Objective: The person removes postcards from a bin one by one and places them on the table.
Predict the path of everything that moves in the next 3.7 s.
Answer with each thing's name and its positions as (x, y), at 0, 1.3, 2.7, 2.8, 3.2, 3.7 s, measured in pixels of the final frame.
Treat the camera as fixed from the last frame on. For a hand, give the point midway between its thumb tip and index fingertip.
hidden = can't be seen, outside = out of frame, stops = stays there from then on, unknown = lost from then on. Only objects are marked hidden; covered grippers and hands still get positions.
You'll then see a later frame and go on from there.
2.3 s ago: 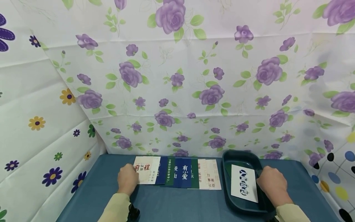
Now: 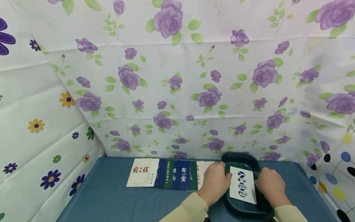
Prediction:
white postcard with blue characters: (242, 184) (243, 177) (247, 180) stops
left hand: (225, 168) (243, 186) (239, 182) (238, 180) stops

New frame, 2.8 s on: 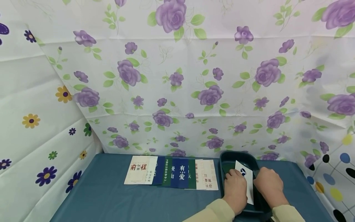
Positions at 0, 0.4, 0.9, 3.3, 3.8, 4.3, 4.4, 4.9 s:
white postcard with blue characters: (246, 180) (246, 181) (246, 181) (187, 152) (172, 152) (154, 154) (150, 153) (135, 156)
left hand: (237, 179) (236, 177) (237, 178) (178, 153) (163, 153) (146, 153) (143, 153) (126, 155)

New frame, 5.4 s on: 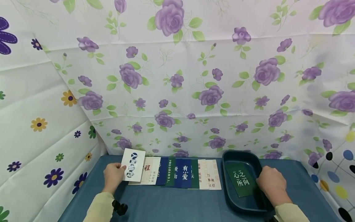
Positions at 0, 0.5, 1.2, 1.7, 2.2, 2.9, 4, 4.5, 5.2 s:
white postcard with blue characters: (133, 165) (134, 169) stops
green postcard with four large white characters: (242, 181) (242, 181) (242, 181) (242, 181) (242, 181) (242, 181) (242, 181) (242, 181) (246, 174)
left hand: (124, 164) (125, 169) (127, 171) (127, 171) (130, 167) (171, 149) (239, 176) (241, 181) (244, 184)

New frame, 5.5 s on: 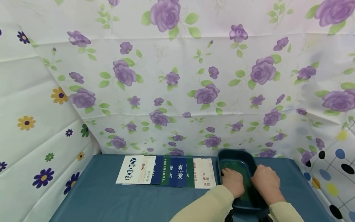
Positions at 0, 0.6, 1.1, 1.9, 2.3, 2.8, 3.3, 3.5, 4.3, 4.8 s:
green postcard with four large white characters: (242, 175) (245, 176) (245, 179) (242, 183) (240, 181) (233, 171) (210, 157) (200, 154) (168, 154) (148, 153)
left hand: (236, 182) (234, 177) (235, 181) (233, 175) (231, 176) (220, 165) (199, 154) (189, 150) (159, 153) (140, 151)

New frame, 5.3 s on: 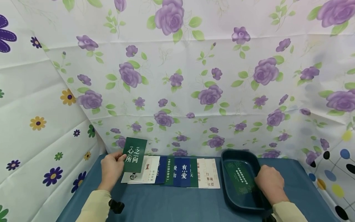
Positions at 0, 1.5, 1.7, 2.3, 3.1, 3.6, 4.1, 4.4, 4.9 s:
green postcard with four large white characters: (134, 155) (127, 168) stops
green postcard with columns of small text: (241, 178) (241, 178) (241, 178) (241, 178) (241, 178) (241, 178) (241, 178) (241, 178) (246, 172)
left hand: (125, 153) (119, 168) (119, 168) (124, 164) (168, 149) (203, 152) (240, 165) (243, 179) (240, 176)

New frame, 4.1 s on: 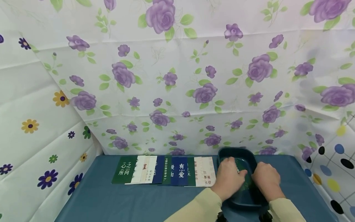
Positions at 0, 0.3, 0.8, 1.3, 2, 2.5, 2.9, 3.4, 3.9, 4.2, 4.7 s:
green postcard with columns of small text: (245, 176) (245, 176) (241, 170) (242, 172) (243, 171) (245, 174) (245, 176) (242, 180) (235, 168) (229, 161) (214, 150)
left hand: (237, 163) (240, 177) (237, 174) (233, 174) (238, 178) (237, 179) (237, 179) (235, 173) (226, 168) (219, 161) (203, 152)

